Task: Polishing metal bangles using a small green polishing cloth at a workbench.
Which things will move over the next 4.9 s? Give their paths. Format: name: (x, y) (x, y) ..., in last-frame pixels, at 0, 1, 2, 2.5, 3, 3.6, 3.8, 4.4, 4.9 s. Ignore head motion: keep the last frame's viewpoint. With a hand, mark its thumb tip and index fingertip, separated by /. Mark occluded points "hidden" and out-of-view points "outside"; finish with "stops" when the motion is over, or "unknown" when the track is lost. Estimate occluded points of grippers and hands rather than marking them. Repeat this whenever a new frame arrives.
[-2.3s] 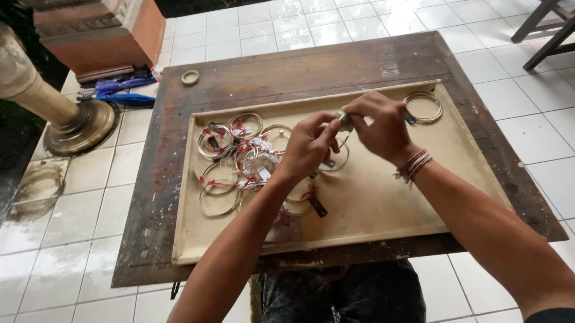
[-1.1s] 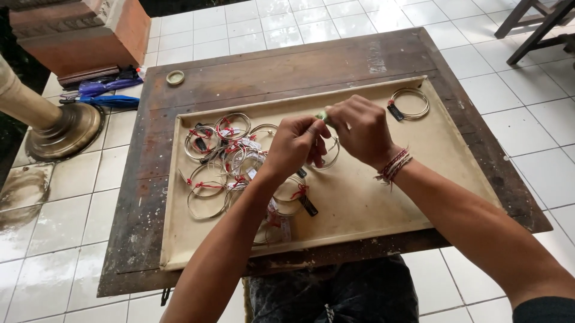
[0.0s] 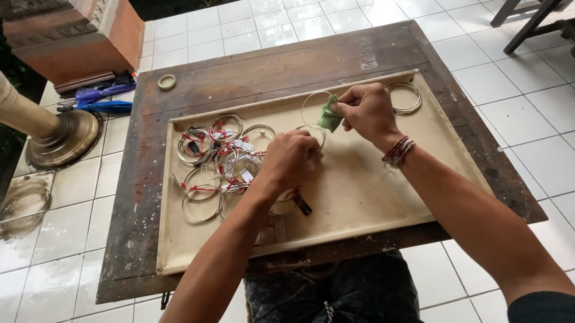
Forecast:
small green polishing cloth: (330, 115) (321, 132) (326, 119) (325, 115) (329, 116) (329, 119) (338, 100) (346, 81) (316, 113)
bunch of silver bangles with black tag: (314, 126) (313, 148) (317, 141) (315, 139) (318, 139) (321, 142) (312, 130) (316, 134) (315, 140)
left hand: (317, 154)/(317, 154) (313, 131)/(315, 137) (304, 131)/(313, 109) unknown
right hand: (336, 106)/(335, 103) (321, 126)/(314, 119) (332, 104)/(326, 107) (327, 99)/(326, 103) (332, 99)/(329, 103) (335, 105)/(329, 91) (340, 95)/(340, 80) (371, 68)/(366, 72) (325, 106)/(320, 106)

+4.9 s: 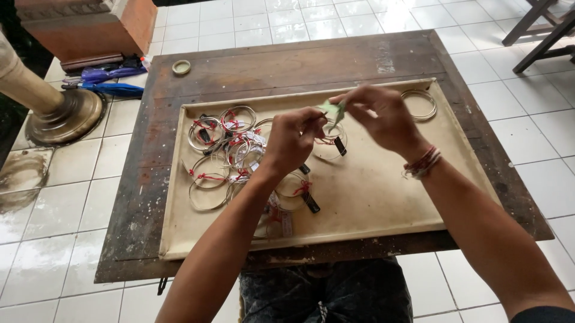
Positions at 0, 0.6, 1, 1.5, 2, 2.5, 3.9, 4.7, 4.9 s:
small green polishing cloth: (332, 112) (347, 133) (345, 135) (341, 140) (338, 145) (341, 143) (344, 134) (340, 140) (342, 134)
left hand: (322, 121)/(329, 121) (331, 132)/(339, 130) (335, 132)/(342, 132) (334, 134)/(339, 136) (333, 138)/(337, 141) (338, 134)/(330, 140) (335, 121)/(331, 125) (333, 130)/(336, 130) (330, 125)/(332, 127)
right hand: (342, 106)/(337, 105) (345, 127)/(342, 129) (345, 127)/(344, 128) (342, 134)/(339, 133) (334, 140)/(333, 140) (338, 132)/(337, 133) (337, 130)/(340, 136) (338, 137)/(337, 137) (340, 132)/(340, 134)

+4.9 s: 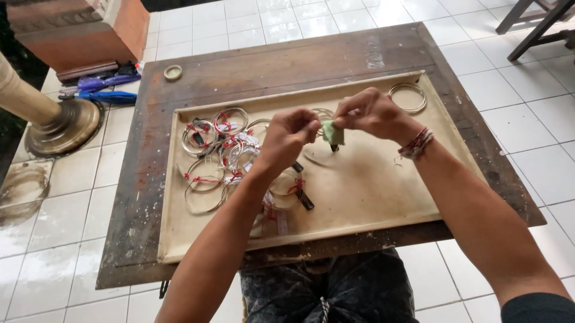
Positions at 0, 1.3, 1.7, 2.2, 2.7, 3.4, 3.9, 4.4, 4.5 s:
right hand: (330, 130)/(330, 133) (328, 126)/(323, 128) (333, 122)/(329, 125) (332, 119)/(329, 119) (331, 119)/(328, 121) (323, 118)/(323, 123) (330, 113)/(328, 114) stops

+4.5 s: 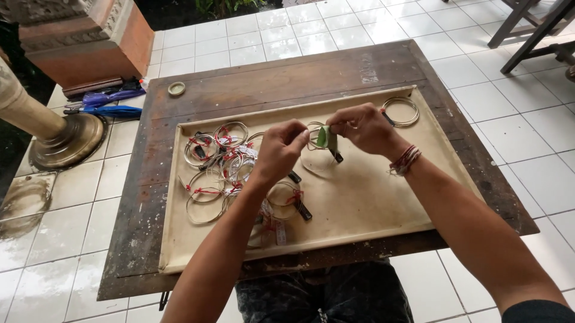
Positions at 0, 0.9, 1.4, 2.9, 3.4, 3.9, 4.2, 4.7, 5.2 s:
small green polishing cloth: (326, 138) (325, 146) (324, 146) (329, 143) (330, 142) (325, 148) (329, 144) (329, 143) (323, 151)
right hand: (327, 127)/(323, 128) (327, 138)/(324, 141) (323, 137)/(320, 140) (325, 136)/(324, 141) (327, 136)/(327, 141) (324, 137)/(323, 145) (324, 139)/(324, 146) (328, 135)/(325, 142) (325, 144)/(323, 147)

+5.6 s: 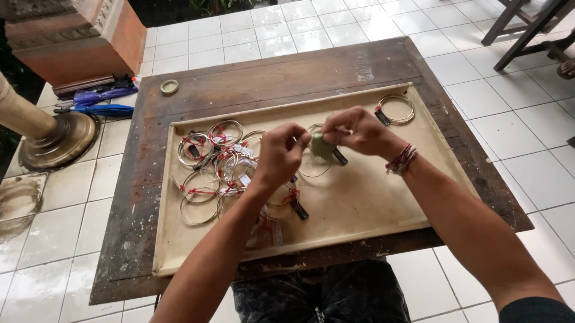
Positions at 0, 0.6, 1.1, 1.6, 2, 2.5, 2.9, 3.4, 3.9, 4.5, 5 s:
small green polishing cloth: (321, 146) (322, 144) (324, 133) (318, 138) (316, 140) (316, 140) (323, 135) (322, 137) (319, 136) (318, 144) (316, 145)
left hand: (311, 137)/(311, 140) (308, 136)/(314, 135) (305, 128)/(306, 131) (307, 132)/(307, 134) (307, 133)/(307, 135) (307, 135)/(306, 138) (301, 127)/(306, 123) (301, 131)/(303, 131) (304, 132)/(306, 133) (310, 139)/(312, 138) (312, 138)/(310, 140)
right hand: (322, 137)/(319, 140) (317, 136)/(316, 141) (321, 123)/(321, 130) (314, 129)/(313, 135) (314, 129)/(311, 139) (316, 131)/(315, 137) (317, 125)/(320, 133) (315, 130)/(317, 136) (315, 130)/(315, 133) (311, 138)/(312, 142) (311, 140)/(311, 142)

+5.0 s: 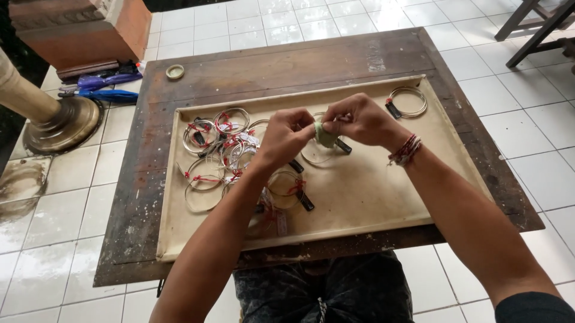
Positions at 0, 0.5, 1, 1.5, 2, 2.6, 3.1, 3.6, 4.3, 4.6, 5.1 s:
small green polishing cloth: (324, 135) (328, 128) (323, 132) (330, 129) (335, 124) (333, 124) (332, 126) (329, 131) (330, 125) (323, 137) (329, 127)
bunch of silver bangles with black tag: (320, 143) (320, 139) (319, 138) (322, 135) (322, 132) (324, 129) (323, 126) (327, 139) (324, 131) (324, 139) (323, 132)
left hand: (320, 127)/(318, 129) (315, 119)/(320, 117) (315, 121)/(318, 120) (314, 118)/(316, 118) (308, 114)/(310, 117) (308, 112)/(309, 116) (310, 114)/(312, 116) (320, 127)/(326, 124) (315, 117)/(317, 120) (318, 128)/(319, 132) (313, 116)/(317, 120)
right hand: (320, 128)/(319, 131) (326, 115)/(327, 119) (323, 124)/(323, 126) (328, 122)/(326, 125) (335, 116)/(334, 120) (330, 118)/(331, 124) (329, 121)/(327, 128) (326, 119)/(324, 124) (329, 117)/(328, 124) (321, 132)/(319, 133) (327, 120)/(323, 126)

